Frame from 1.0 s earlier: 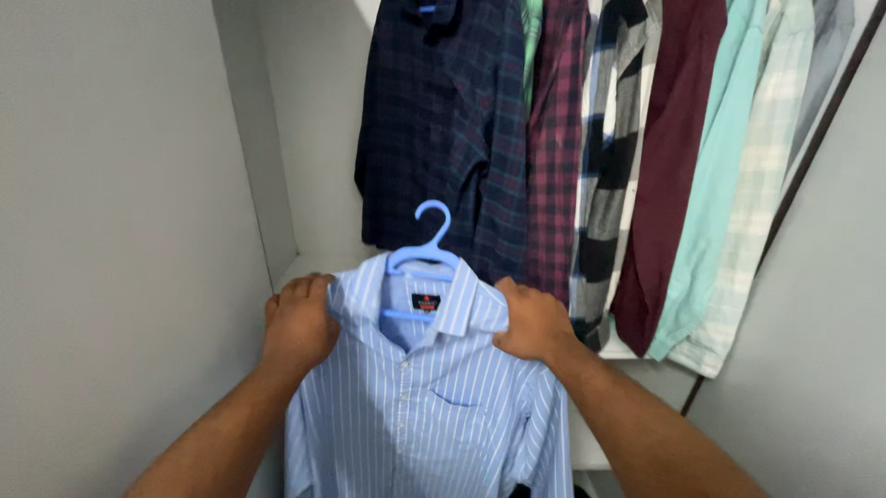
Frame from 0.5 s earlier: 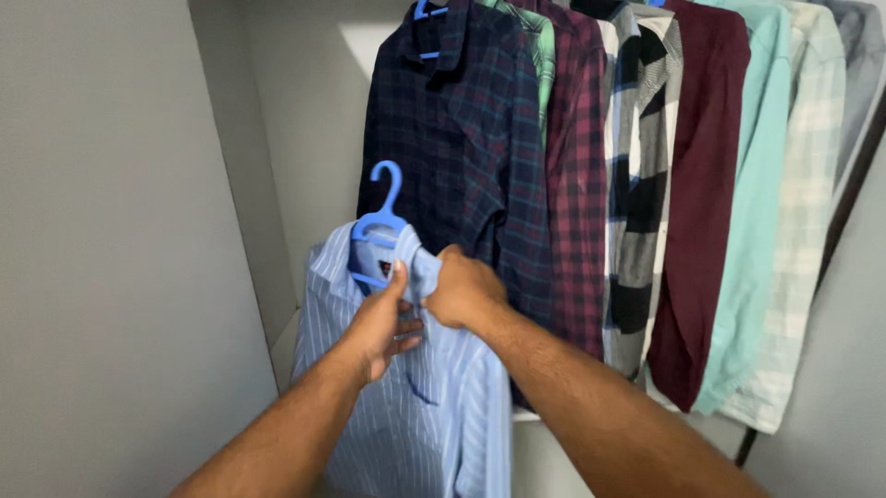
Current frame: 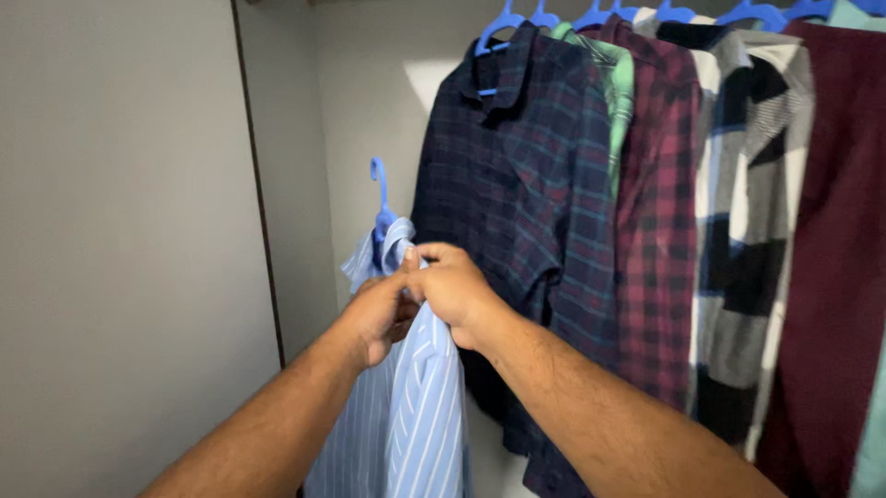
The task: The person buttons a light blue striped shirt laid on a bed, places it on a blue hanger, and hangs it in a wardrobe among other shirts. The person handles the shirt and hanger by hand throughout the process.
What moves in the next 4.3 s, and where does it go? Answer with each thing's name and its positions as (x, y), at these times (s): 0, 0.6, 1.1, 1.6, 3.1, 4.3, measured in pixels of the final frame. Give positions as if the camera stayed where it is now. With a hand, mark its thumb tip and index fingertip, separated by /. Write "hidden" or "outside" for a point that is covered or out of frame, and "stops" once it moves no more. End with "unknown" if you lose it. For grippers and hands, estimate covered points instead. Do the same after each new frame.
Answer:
light blue striped shirt on a blue hanger: (404, 380) (404, 235) (396, 223) (393, 209) (428, 225) (386, 249)
left hand: (415, 252)/(419, 288) (423, 131)/(419, 114) (391, 139)/(383, 119) (402, 101)/(395, 75) (444, 139)/(432, 96) (417, 292)/(438, 272)
right hand: (404, 270)/(403, 259) (471, 104)/(417, 115) (454, 177)/(450, 135) (491, 177)/(501, 152) (472, 176)/(469, 135) (478, 303)/(478, 254)

